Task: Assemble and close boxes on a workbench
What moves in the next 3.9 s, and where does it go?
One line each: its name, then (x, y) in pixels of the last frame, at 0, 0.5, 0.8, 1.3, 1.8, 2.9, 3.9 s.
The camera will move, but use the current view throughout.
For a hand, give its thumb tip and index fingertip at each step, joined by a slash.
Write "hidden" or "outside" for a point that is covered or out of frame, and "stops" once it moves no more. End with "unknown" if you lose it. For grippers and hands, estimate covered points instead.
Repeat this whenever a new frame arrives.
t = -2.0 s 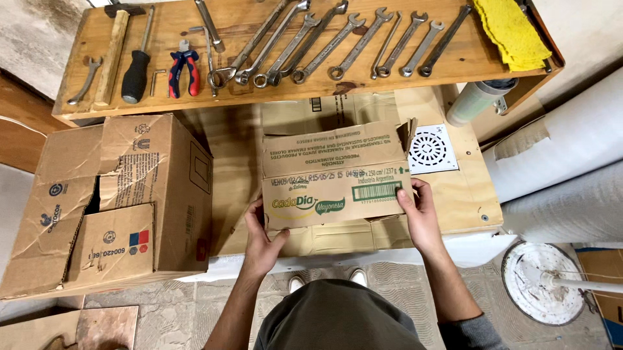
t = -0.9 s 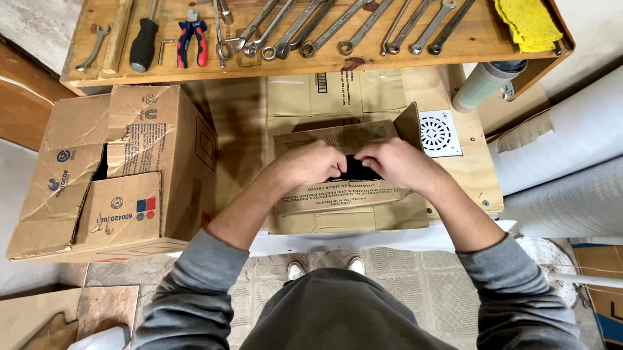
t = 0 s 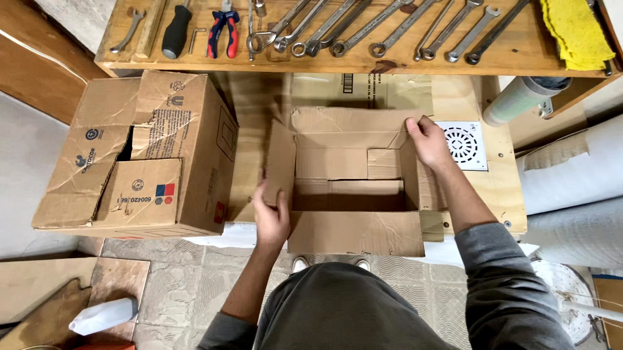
small brown CadaDía mayonnaise box: (352, 180) (348, 174) (353, 165) (359, 165) (361, 167) (353, 188) (350, 176)
left hand: (285, 189)/(263, 178) (307, 225)/(286, 189) (296, 207)/(275, 192) (314, 212)/(319, 202) (336, 212)/(327, 199) (418, 174)/(420, 182) (336, 174)/(336, 152)
right hand: (406, 119)/(406, 124) (397, 123)/(398, 133) (398, 122)/(399, 133) (403, 122)/(414, 125) (345, 193)/(362, 157) (355, 231)/(362, 179) (353, 200)/(370, 163)

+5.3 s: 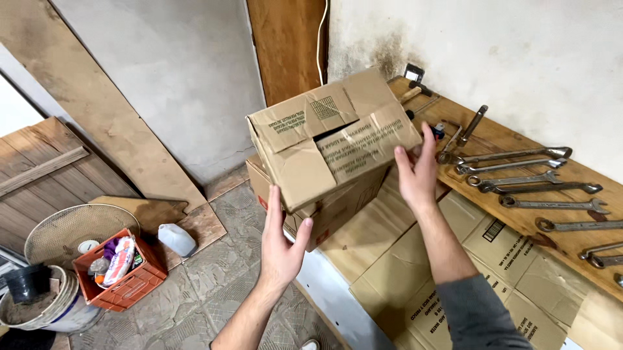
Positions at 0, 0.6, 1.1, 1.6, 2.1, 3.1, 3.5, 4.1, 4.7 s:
small brown CadaDía mayonnaise box: (333, 138) (325, 149) stops
pale yellow Okey tuna box: (458, 282) (458, 282) (458, 282) (477, 302) (474, 292) (510, 302) (476, 293) (478, 295) (483, 291)
left hand: (308, 219)/(274, 187) (330, 230)/(319, 202) (354, 294)/(347, 278) (356, 301)/(342, 297) (380, 319)/(370, 304) (392, 338)/(413, 298) (356, 317)/(395, 310) (406, 267)/(418, 250) (410, 306)/(428, 270)
right hand: (399, 150)/(425, 126) (374, 185)/(385, 166) outside outside outside outside outside outside (496, 334)/(516, 319)

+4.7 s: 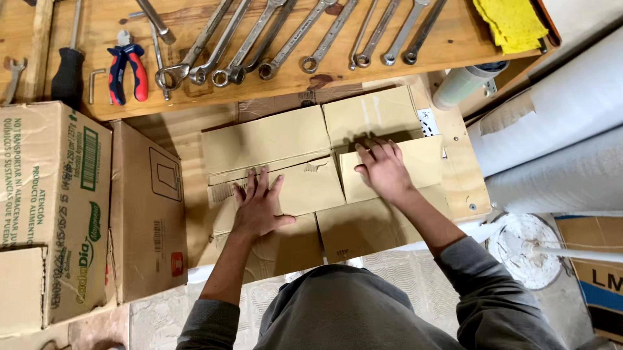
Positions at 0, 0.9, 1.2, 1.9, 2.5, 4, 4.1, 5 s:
pale yellow Okey tuna box: (321, 175) (328, 175) (331, 174) (325, 187) (326, 203) (322, 189) (325, 193) (333, 205)
left hand: (298, 220)/(282, 177) (328, 177)/(328, 168) (328, 165)/(321, 162) (350, 136)/(336, 135) (355, 150)/(359, 135) (272, 274)/(257, 263) (264, 265)/(228, 257) (306, 314)/(291, 287)
right hand: (356, 169)/(357, 146) (354, 182)/(359, 165) (350, 197)/(358, 180) (333, 255)/(346, 248) (355, 164)/(358, 159) (369, 117)/(367, 101) (370, 117)/(369, 102) (384, 139)/(379, 125)

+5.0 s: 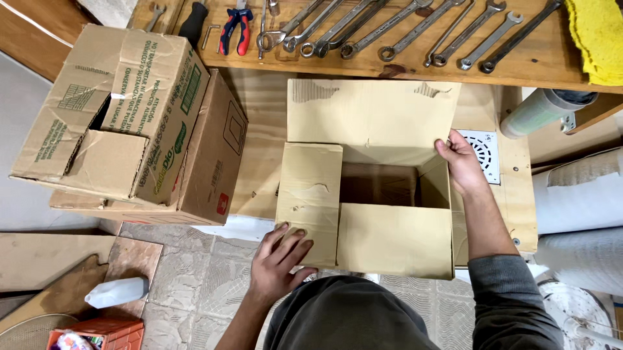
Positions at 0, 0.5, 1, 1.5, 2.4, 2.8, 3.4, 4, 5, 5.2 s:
pale yellow Okey tuna box: (368, 190) (378, 208) (382, 217) (405, 221) (378, 215) (371, 219) (367, 213) (383, 182) (390, 209) (390, 209)
left hand: (317, 270)/(310, 243) (332, 272)/(321, 239) (452, 231)/(451, 221) (472, 251)/(508, 237) (406, 204)/(429, 219) (366, 204)/(381, 183) (286, 216)/(271, 180) (273, 224)/(261, 180) (277, 190)/(286, 184) (372, 218)/(372, 227)
right hand: (435, 142)/(433, 129) (437, 176)/(426, 174) (357, 260)/(376, 231) (360, 263)/(379, 215) (370, 279)/(395, 251) (372, 234)/(393, 196) (457, 214)/(470, 175) (511, 265)/(509, 210) (544, 208)/(547, 208) (428, 220)/(418, 196)

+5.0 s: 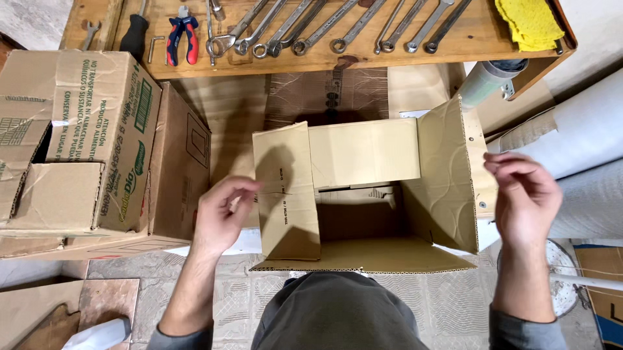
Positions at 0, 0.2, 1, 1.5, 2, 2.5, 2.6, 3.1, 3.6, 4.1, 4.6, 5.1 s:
pale yellow Okey tuna box: (362, 194) (362, 194) (333, 198) (344, 188) (343, 178) (346, 176) (345, 178) (368, 187) (370, 192) (378, 216) (364, 210) (356, 211)
left hand: (250, 196)/(258, 187) (347, 205)/(349, 214) (280, 250)/(266, 205) (262, 272)/(266, 224) (271, 239)/(243, 244) (286, 247)/(259, 236) (293, 254)/(270, 236) (329, 256)/(330, 239) (457, 208)/(492, 180) (447, 179)/(463, 182) (397, 173)/(422, 189) (354, 211)/(367, 188)
right hand: (497, 170)/(499, 169) (399, 197)/(386, 177) (397, 165)/(399, 109) (399, 102)/(392, 114) (404, 108)/(416, 126) (398, 111)/(397, 126) (396, 113)/(395, 127) (395, 172)/(381, 164) (358, 263)/(354, 202) (359, 255)/(379, 198) (385, 256)/(396, 238) (370, 229)/(386, 190)

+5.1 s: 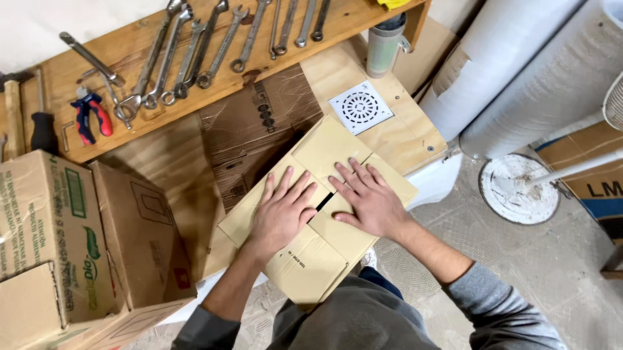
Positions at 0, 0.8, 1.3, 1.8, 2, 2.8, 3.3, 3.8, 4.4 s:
pale yellow Okey tuna box: (316, 209) (308, 189) (281, 159) (315, 151) (355, 159) (453, 116) (453, 115) (444, 112) (433, 103)
left hand: (314, 209)/(317, 184) (219, 282)/(230, 243) (169, 291)/(187, 230) (213, 289)/(239, 246) (265, 226)/(256, 206) (441, 129)/(433, 108) (356, 162)/(351, 146) (326, 201)/(321, 192) (305, 213)/(303, 216)
right hand: (332, 219)/(331, 178) (396, 116)/(354, 122) (395, 65)/(332, 68) (444, 86)/(388, 89) (482, 104)/(434, 104) (444, 173)/(477, 147) (446, 173)/(481, 149) (476, 173)/(513, 166) (339, 183)/(350, 168)

